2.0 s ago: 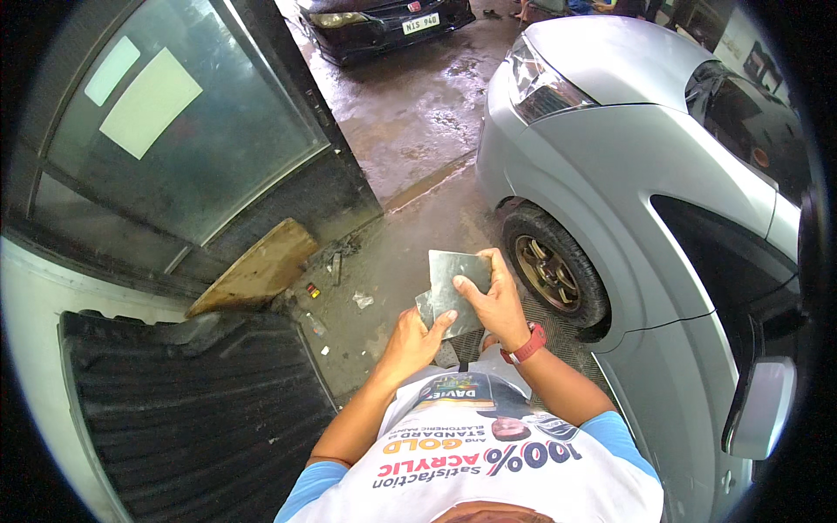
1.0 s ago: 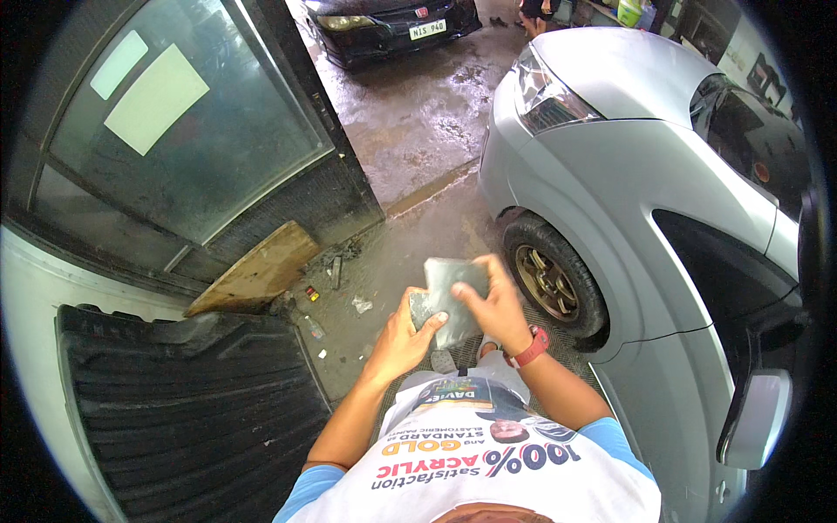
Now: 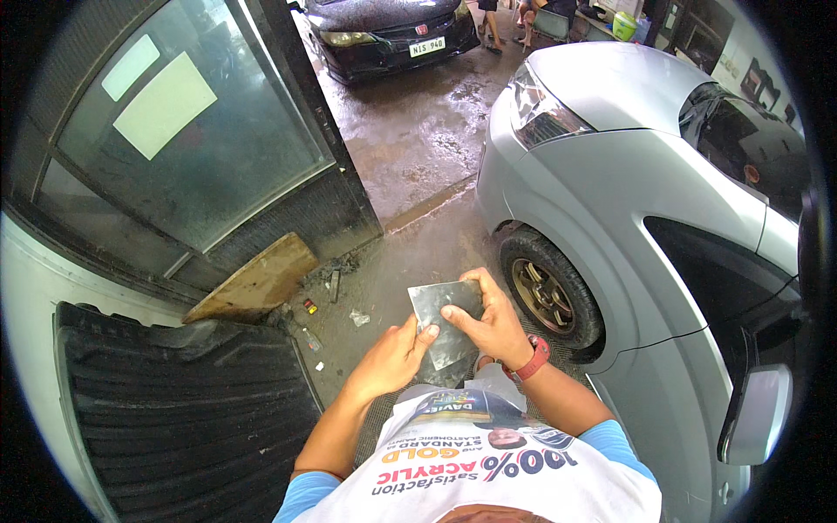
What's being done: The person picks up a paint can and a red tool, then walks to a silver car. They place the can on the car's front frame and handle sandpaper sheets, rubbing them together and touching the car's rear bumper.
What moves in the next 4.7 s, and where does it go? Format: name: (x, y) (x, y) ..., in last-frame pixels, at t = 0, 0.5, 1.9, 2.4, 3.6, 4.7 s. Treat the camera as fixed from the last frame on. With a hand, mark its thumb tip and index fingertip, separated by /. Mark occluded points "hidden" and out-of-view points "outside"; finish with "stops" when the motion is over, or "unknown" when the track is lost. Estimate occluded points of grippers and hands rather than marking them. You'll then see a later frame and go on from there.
gray rectangular sheet: (441, 311) (444, 290) (508, 308) (515, 394) outside hidden
gray rectangular sheet: (443, 370) (438, 343) (462, 331) hidden (636, 518) hidden
left hand: (433, 328)/(424, 319) (427, 321)/(415, 312) (458, 340)/(463, 332) (518, 376)/(519, 344) (636, 522)/(630, 517) unknown
right hand: (448, 306)/(462, 284) (448, 286)/(464, 271) (511, 306)/(516, 301) (527, 385)/(526, 367) outside unknown

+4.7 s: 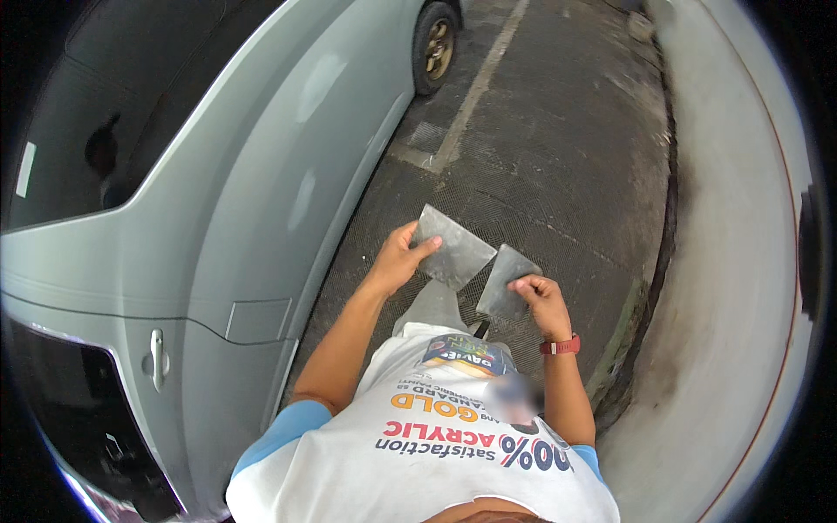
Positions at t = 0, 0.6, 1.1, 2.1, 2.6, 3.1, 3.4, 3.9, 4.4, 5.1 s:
gray rectangular sheet: (507, 284) (538, 128) (576, 139) (539, 90) hidden hidden hidden (499, 45) (491, 55) (512, 54)
gray rectangular sheet: (452, 248) (525, 88) (574, 137) (536, 88) hidden hidden hidden (497, 45) (490, 54) (510, 53)
left hand: (445, 242)/(449, 233) (515, 87)/(513, 90) (497, 201)/(491, 215) (284, 132)/(287, 164) (315, 72)/(315, 106) (327, 62)/(327, 94) (301, 135)/(309, 161) (330, 164)/(344, 154) (353, 129)/(361, 138) (346, 67)/(360, 109)
right hand: (516, 279)/(509, 285) (552, 108)/(545, 120) (575, 136)/(583, 135) (542, 87)/(556, 84) (563, 77)/(575, 74) (548, 55)/(559, 50) (532, 52)/(542, 45) (509, 43)/(519, 35) (497, 50)/(511, 41) (518, 50)/(532, 43)

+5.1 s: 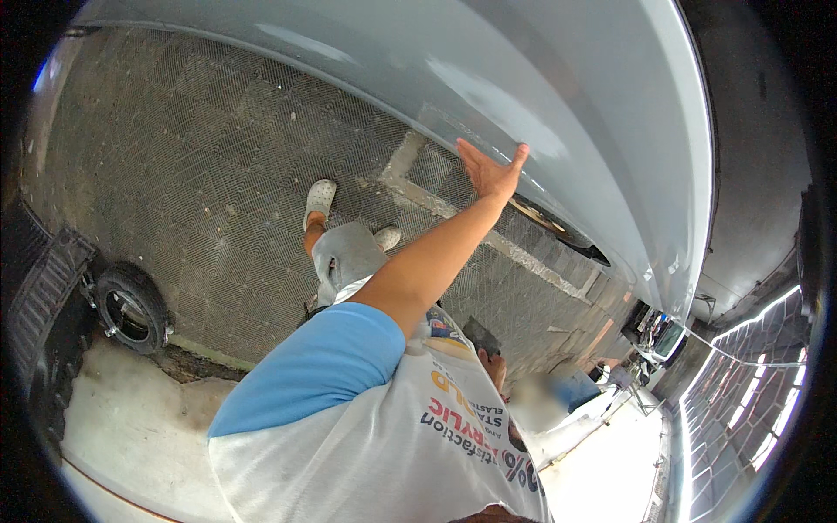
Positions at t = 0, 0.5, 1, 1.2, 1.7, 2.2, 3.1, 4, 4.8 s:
gray rectangular sheet: (480, 337) (464, 334) (437, 343) (418, 352) (462, 369) (502, 383) (561, 392) (612, 368) (637, 338)
gray rectangular sheet: (481, 336) (466, 333) (444, 336) (420, 350) (468, 366) (510, 379) (567, 386) (623, 352) (643, 333)
left hand: (528, 148)/(454, 139) (430, 76)/(360, 99) (355, 249)/(350, 236) (345, 252)/(335, 242) (425, 309)/(400, 291) (511, 376)/(510, 360) (566, 392)/(560, 387) (622, 354)/(621, 350) (640, 339)/(639, 334)
right hand: (480, 350)/(485, 363) (463, 346)/(469, 359) (443, 344)/(444, 353) (419, 354)/(418, 362) (398, 377)/(394, 382) (506, 390)/(499, 384) (563, 395)/(559, 393) (609, 370)/(612, 366) (637, 340)/(634, 340)

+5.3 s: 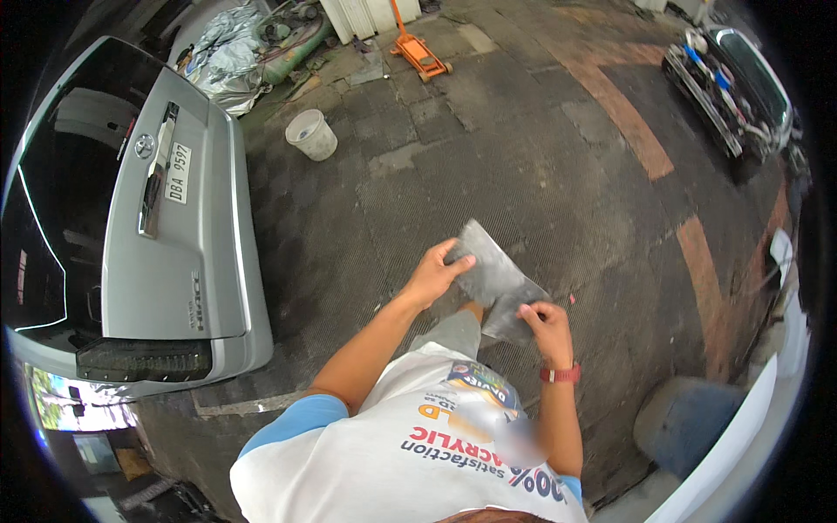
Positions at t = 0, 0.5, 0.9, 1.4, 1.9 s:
gray rectangular sheet: (514, 312) (574, 178) (625, 119) (620, 45) (651, 46)
gray rectangular sheet: (485, 264) (557, 169) (584, 108) (591, 46) (621, 30)
left hand: (476, 266)/(477, 254) (574, 168)/(573, 181) (579, 98)/(579, 104) (593, 46)/(588, 53) (622, 28)/(618, 35)
right hand: (522, 308)/(525, 310) (590, 169)/(594, 171) (632, 114)/(632, 116) (627, 57)/(623, 48) (658, 50)/(662, 50)

